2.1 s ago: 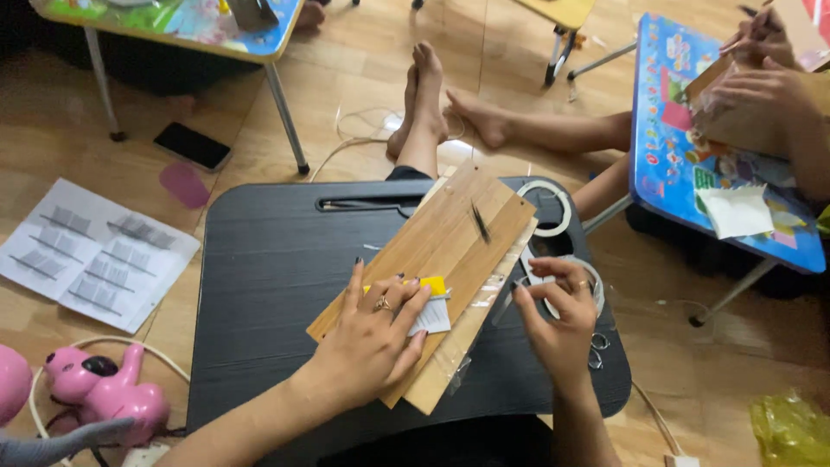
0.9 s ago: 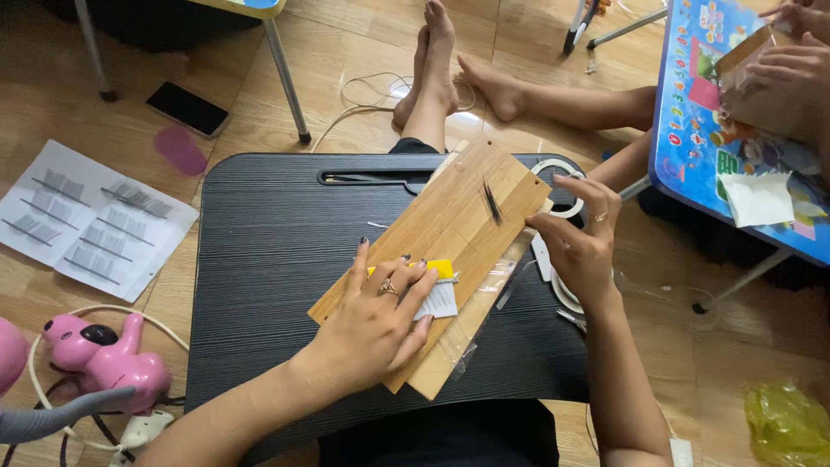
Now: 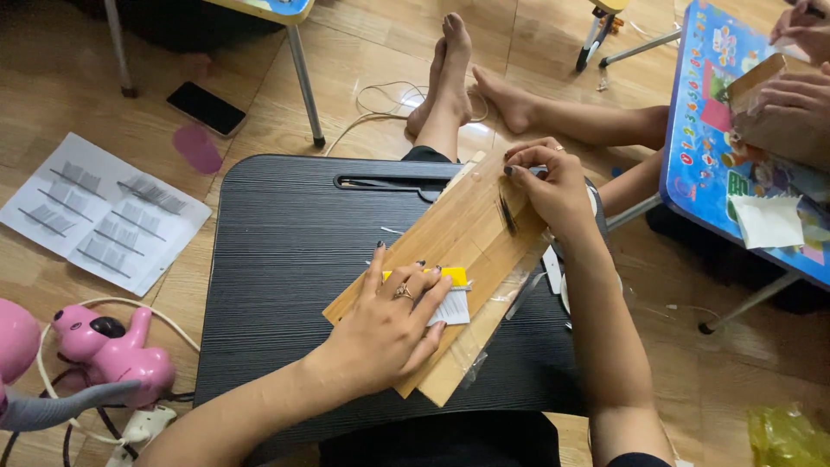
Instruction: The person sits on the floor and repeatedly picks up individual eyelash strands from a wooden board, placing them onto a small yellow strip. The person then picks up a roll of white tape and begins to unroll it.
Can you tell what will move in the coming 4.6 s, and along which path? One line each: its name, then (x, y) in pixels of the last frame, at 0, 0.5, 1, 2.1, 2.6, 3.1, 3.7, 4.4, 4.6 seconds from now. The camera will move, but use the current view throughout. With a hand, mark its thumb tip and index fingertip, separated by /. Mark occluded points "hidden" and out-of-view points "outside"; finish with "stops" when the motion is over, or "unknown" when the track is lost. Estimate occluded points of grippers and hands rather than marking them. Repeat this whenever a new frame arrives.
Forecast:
right hand: (512, 167)/(509, 169) (510, 168)/(508, 167) (505, 169)/(503, 167) (484, 301)/(484, 301) (476, 307)/(479, 304) (474, 305)/(477, 304) stops

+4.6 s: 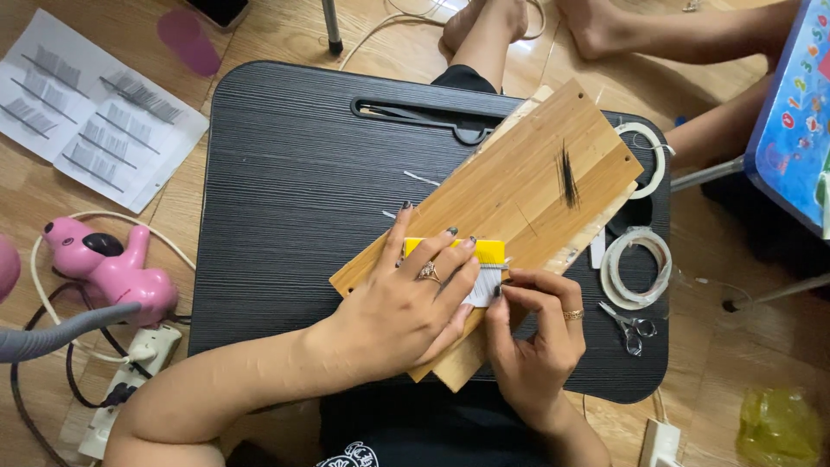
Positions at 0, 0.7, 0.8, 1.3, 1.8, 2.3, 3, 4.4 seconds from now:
left hand: (469, 307)/(477, 263) (474, 314)/(491, 272) (473, 316)/(490, 272) (472, 309)/(490, 266) (473, 308)/(493, 255) (474, 307)/(492, 258) stops
right hand: (504, 291)/(505, 293) (504, 293)/(504, 293) (504, 292)/(505, 292) (515, 292)/(517, 284) (601, 235)/(604, 219) (597, 229)/(598, 219) (608, 226)/(601, 224) (568, 113)/(568, 103)

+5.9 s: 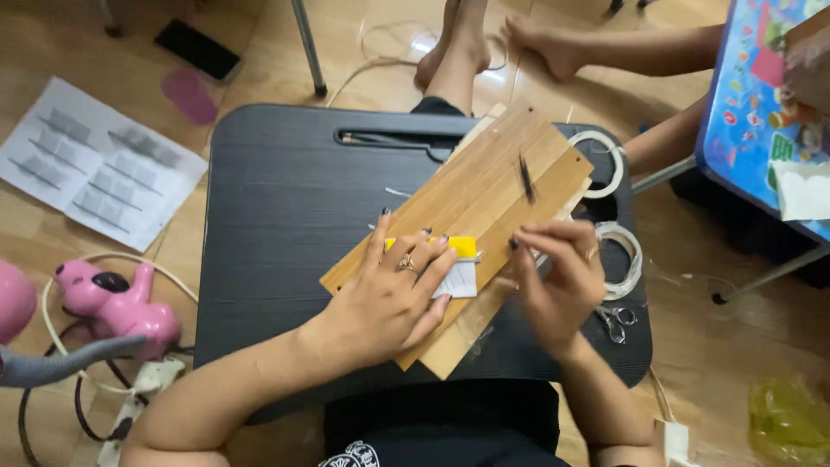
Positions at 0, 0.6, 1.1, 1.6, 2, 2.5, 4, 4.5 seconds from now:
black eyelash strand: hidden (485, 267) (479, 264) (479, 264) (477, 266) (473, 265) stops
right hand: (522, 236)/(521, 234) (493, 273)/(492, 274) (484, 269)/(486, 269) (488, 270)/(488, 268) (487, 270)/(488, 270) (481, 269)/(482, 267) (479, 266)/(479, 266) (477, 270)/(475, 266)

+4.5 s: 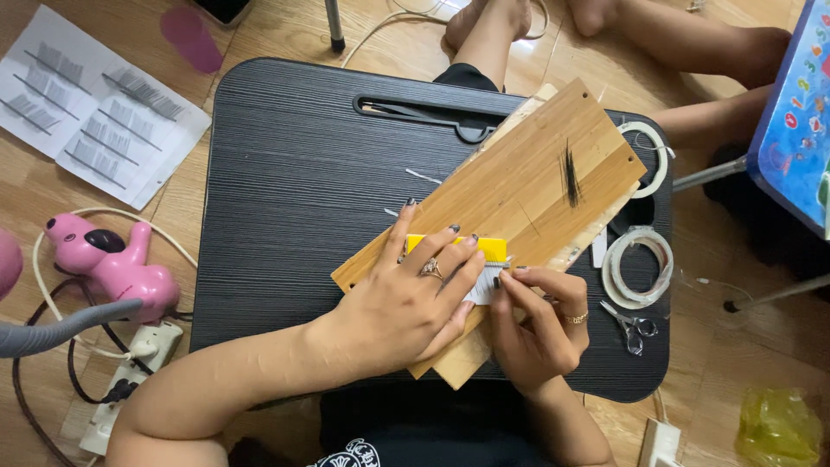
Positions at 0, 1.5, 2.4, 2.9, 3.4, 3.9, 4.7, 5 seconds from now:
left hand: (472, 307)/(481, 255) (486, 313)/(498, 260) (477, 310)/(500, 246) (477, 311)/(498, 247) (475, 315)/(494, 253) (476, 314)/(492, 255) (475, 316)/(490, 259) (474, 311)/(485, 259)
right hand: (507, 280)/(505, 277) (509, 284)/(515, 272) (606, 226)/(612, 214) (623, 225)/(609, 218) (598, 120)/(591, 123) (575, 115)/(574, 113) (595, 115)/(591, 119) (591, 205)/(589, 213)

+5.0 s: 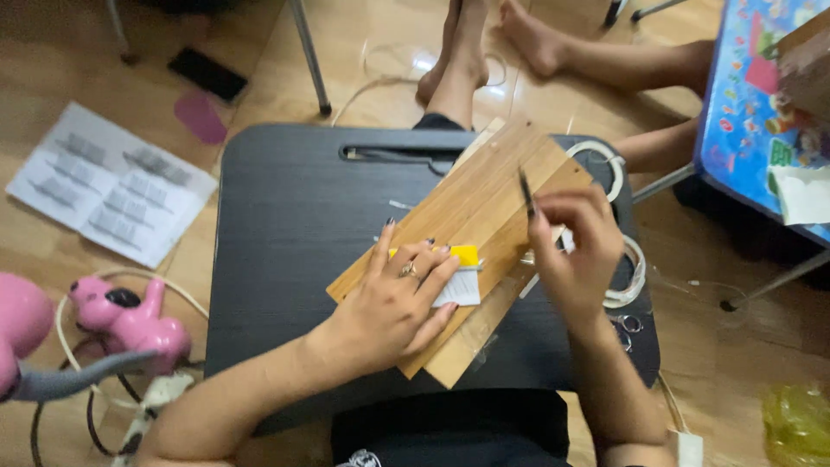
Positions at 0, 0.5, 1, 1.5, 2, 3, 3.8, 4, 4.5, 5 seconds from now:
left hand: (454, 311)/(457, 264) (455, 302)/(454, 261) (457, 301)/(454, 260) (455, 300)/(453, 262) (454, 301)/(452, 262) (454, 300)/(452, 261) (459, 307)/(467, 258) (462, 310)/(469, 265) (459, 308)/(472, 243) (459, 308)/(468, 245)
right hand: (536, 206)/(536, 213) (490, 285)/(492, 283) (494, 275)/(495, 275) (487, 279)/(489, 278) (482, 278)/(487, 279) (475, 277)/(478, 278) (471, 279)/(476, 278) (482, 279)/(483, 272) (557, 227)/(545, 214) (556, 224)/(560, 209)

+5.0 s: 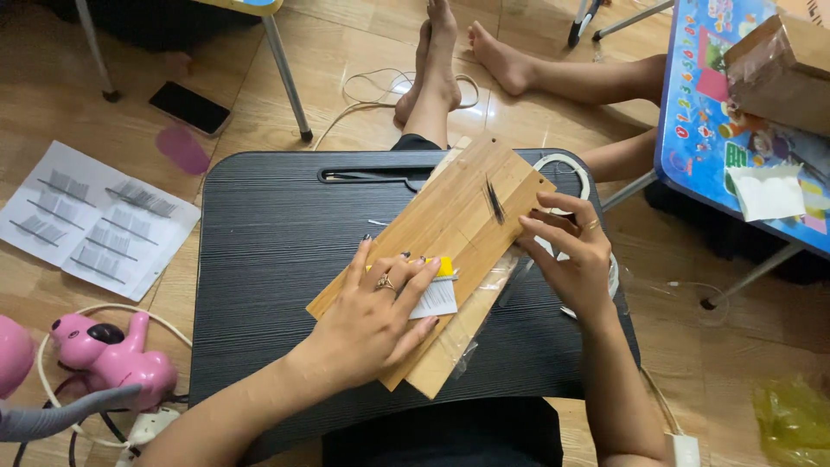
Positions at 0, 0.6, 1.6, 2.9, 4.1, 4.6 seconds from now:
right hand: (522, 236)/(523, 221) (558, 176)/(554, 175) (489, 139)/(488, 134) (481, 146)/(480, 146) (470, 282)/(466, 283) (463, 283)/(459, 284)

